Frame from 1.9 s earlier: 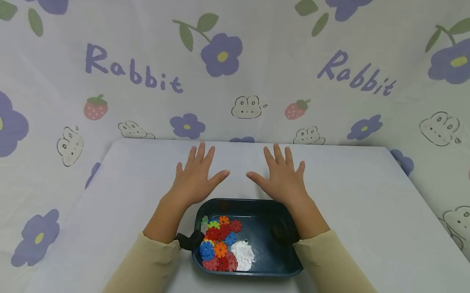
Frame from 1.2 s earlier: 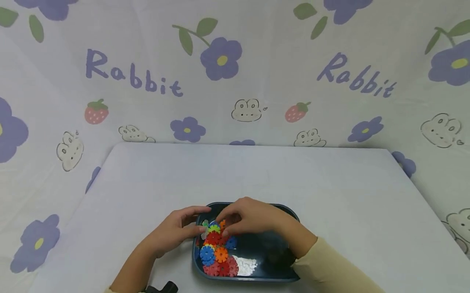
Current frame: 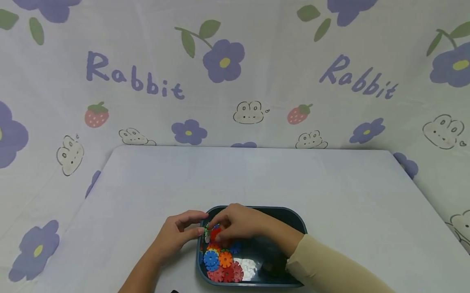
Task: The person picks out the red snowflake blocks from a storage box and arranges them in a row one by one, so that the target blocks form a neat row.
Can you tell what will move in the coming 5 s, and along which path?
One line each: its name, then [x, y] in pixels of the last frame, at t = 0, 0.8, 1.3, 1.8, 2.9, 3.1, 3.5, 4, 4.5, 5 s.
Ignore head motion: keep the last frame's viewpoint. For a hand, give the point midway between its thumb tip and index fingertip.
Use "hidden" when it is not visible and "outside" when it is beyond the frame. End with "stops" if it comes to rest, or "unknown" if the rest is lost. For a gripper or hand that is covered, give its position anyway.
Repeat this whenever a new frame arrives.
red snowflake block: [216, 234] [244, 166] [281, 163] stops
red snowflake block: [228, 240] [228, 240] [228, 240] [228, 240] [228, 240] [228, 240] [226, 242] [223, 237] [220, 232] [225, 199]
right hand: [217, 228] [244, 168] [278, 160] [280, 162] [232, 201] [228, 224] [228, 237] [223, 232] [222, 226] [228, 195]

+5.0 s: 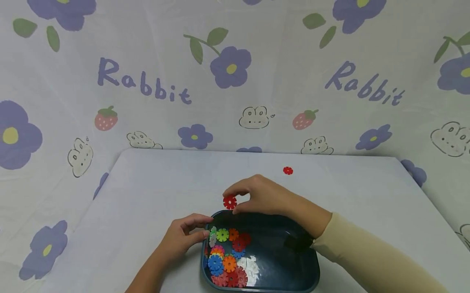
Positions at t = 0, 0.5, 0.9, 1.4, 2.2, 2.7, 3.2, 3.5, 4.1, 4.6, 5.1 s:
red snowflake block: [230, 203] [272, 145] [298, 146] [307, 163] [300, 168] stops
right hand: [233, 199] [270, 145] [295, 144] [303, 161] [297, 166] [296, 168] [296, 158] [278, 148] [234, 205] [236, 237] [237, 241]

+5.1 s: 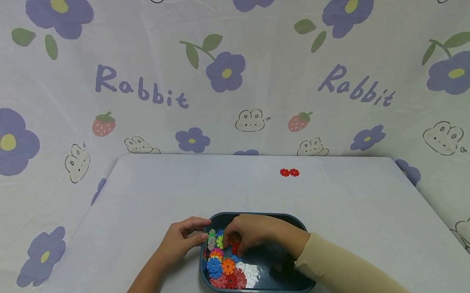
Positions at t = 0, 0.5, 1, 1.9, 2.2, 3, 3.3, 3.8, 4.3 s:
red snowflake block: [235, 247] [228, 247] [226, 251] [227, 238] [261, 183] [327, 162] [312, 164] [305, 171] [304, 172]
right hand: [234, 243] [230, 243] [229, 244] [230, 229] [261, 181] [320, 158] [308, 161] [302, 168] [301, 169]

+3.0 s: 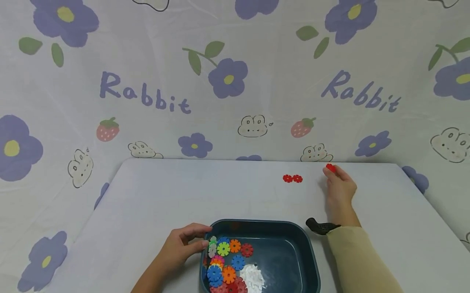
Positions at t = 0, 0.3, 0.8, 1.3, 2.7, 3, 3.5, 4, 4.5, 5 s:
red snowflake block: [331, 168] [316, 170] [308, 177] stops
red snowflake block: [247, 250] [247, 250] [247, 250] [247, 250] [247, 250] [243, 250] [243, 251] [238, 263] [232, 277] [225, 282]
right hand: [324, 164] [312, 167] [306, 173] [305, 174] [235, 230] [242, 244] [247, 244] [247, 249] [235, 268] [230, 272]

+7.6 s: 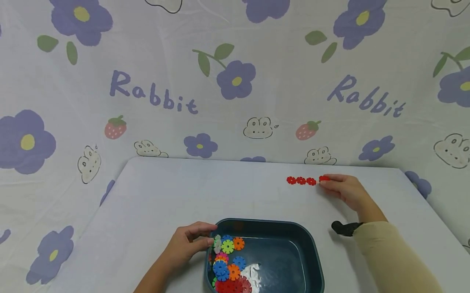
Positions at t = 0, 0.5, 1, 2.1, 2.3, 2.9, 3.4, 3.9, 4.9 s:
red snowflake block: [231, 286] [231, 286] [231, 286] [231, 286] [231, 286] [231, 286] [228, 286] [223, 270] [225, 250]
right hand: [317, 176] [322, 171] [317, 179] [311, 172] [292, 170] [240, 259] [232, 275] [227, 263] [228, 244]

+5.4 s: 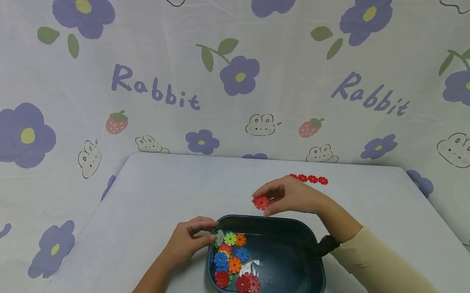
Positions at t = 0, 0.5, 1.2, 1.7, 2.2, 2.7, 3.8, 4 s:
red snowflake block: [261, 203] [328, 174] [336, 181] stops
right hand: [261, 199] [318, 171] [328, 177] [326, 178] [331, 178] [331, 175] [246, 261] [251, 272]

